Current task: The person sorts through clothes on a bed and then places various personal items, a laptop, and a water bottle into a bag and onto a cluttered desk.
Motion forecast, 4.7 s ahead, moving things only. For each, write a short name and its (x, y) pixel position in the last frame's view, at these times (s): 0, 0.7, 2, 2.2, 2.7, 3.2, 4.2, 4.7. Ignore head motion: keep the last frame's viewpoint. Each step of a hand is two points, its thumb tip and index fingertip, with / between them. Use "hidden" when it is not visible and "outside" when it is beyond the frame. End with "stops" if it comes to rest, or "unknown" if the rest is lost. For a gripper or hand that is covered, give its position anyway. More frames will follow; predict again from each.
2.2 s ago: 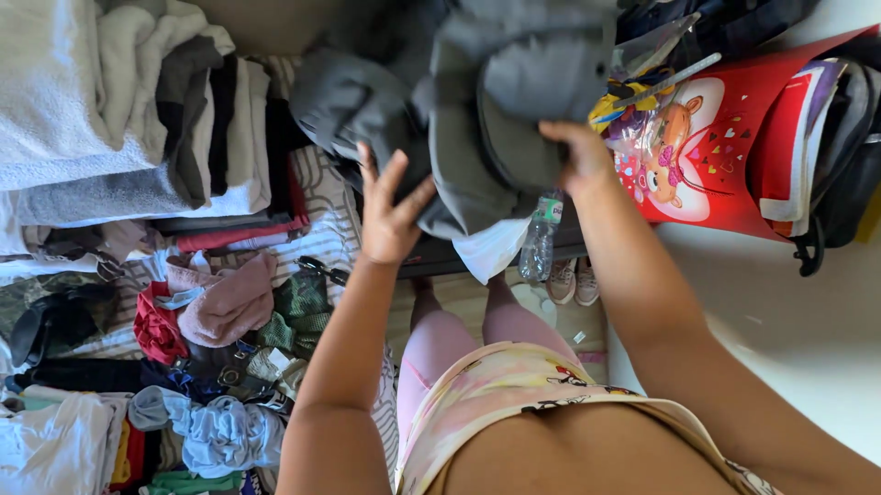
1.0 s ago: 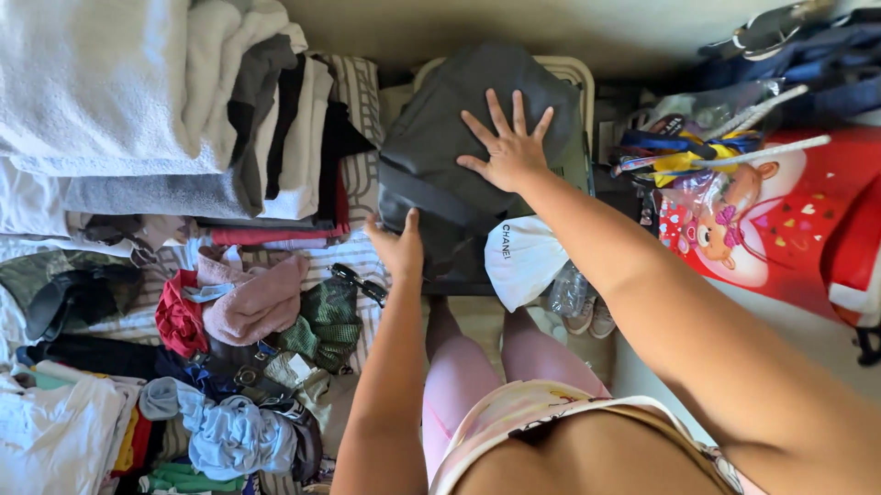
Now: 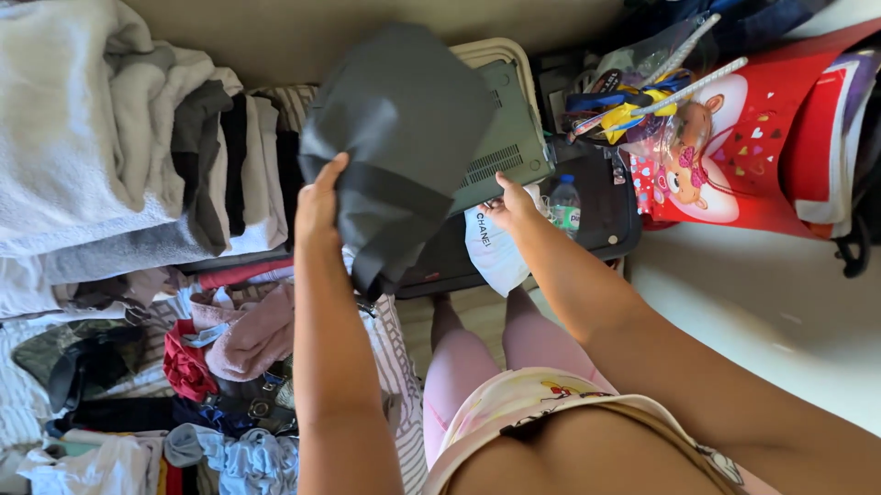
gray backpack: (395, 144) (314, 105) (490, 81) (472, 193) stops
green laptop: (498, 138) (561, 160) (786, 259) (761, 274) (688, 357) (630, 407) (565, 367) (546, 354)
black plastic tabletop: (530, 227) (530, 227) (530, 227) (530, 227) (530, 227) (530, 227) (530, 279) (516, 280)
left hand: (343, 158)/(352, 167) (299, 158)/(282, 134) (434, 186)/(449, 152) (493, 153)/(464, 128) (517, 196)/(504, 152) (451, 317)/(465, 331) (464, 317)/(479, 316) (460, 319)/(479, 321)
right hand: (498, 170)/(493, 174) (565, 183)/(568, 171) (731, 253)/(728, 242) (709, 266)/(706, 255) (686, 359)/(673, 344) (649, 417)/(643, 408) (576, 381)/(564, 374) (540, 373)/(526, 370)

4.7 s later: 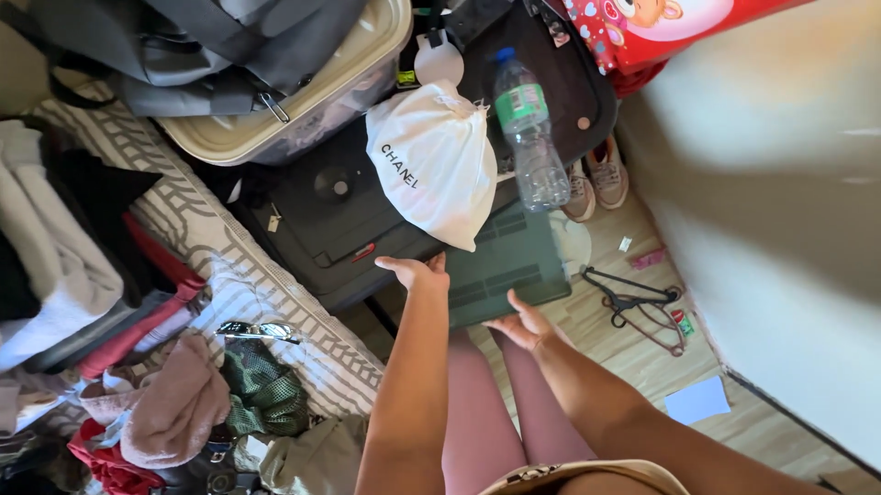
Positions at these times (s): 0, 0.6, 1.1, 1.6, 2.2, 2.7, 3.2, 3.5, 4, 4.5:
green laptop: (502, 264) (494, 238) hidden hidden hidden hidden hidden hidden hidden hidden
plastic water bottle: (529, 131) (529, 131) (529, 131) (529, 131) (561, 117) (366, 180) (362, 174) (348, 194) stops
white Chanel drawstring pouch: (434, 162) (434, 162) (434, 162) (434, 162) (434, 162) (434, 162) (504, 151) (625, 107) (696, 59) outside
black plastic tabletop: (413, 172) (405, 171) (408, 163) (420, 159) (478, 138) stops
left hand: (377, 259)/(412, 251) (374, 262)/(412, 250) (373, 258)/(408, 250) (381, 253)/(411, 250) (461, 191)/(431, 186) (399, 229)/(347, 184) (386, 221)/(334, 176) (510, 86)/(463, 18) outside outside
right hand: (511, 289)/(496, 289) (474, 247)/(468, 254) (489, 208)/(469, 202) (560, 182)/(536, 188) (526, 185)/(559, 150) (432, 154)/(473, 87) (505, 134)/(511, 128) (628, 90)/(632, 81) (697, 43)/(700, 25) outside

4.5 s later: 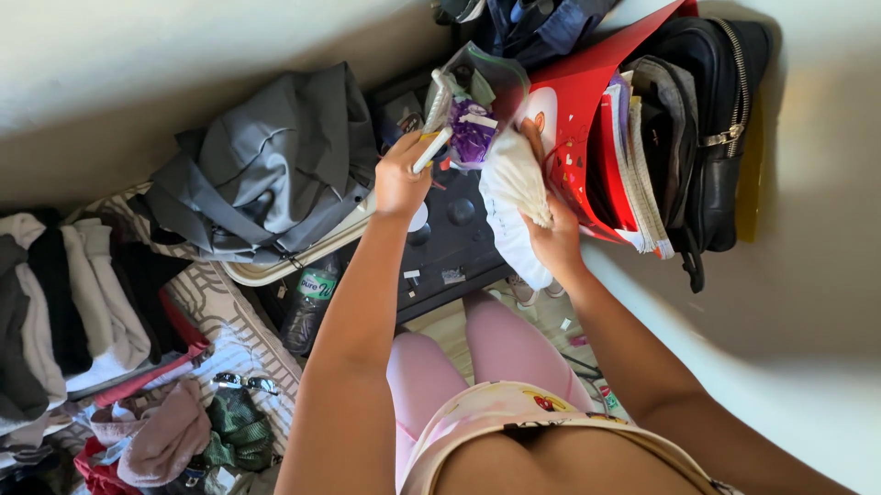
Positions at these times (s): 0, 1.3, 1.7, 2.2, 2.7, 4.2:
white Chanel drawstring pouch: (518, 203) (474, 66) (432, 67) (413, 71) stops
bunch of colorful ribbons and white sticks: (443, 133) (430, 137) (408, 124) (401, 125) stops
black strap with round tag: (417, 216) (417, 216) (417, 216) (417, 216) (409, 189) (444, 123)
left hand: (425, 161)/(436, 135) (456, 127)/(478, 119) (447, 136)/(437, 132) (444, 232)/(437, 229) (395, 294)/(390, 287) (410, 61)/(389, 17)
right hand: (518, 210)/(523, 193) (512, 75)/(519, 69) (467, 65)/(473, 53) (480, 123)/(496, 105) (394, 165)/(399, 153) (451, 105)/(457, 35)

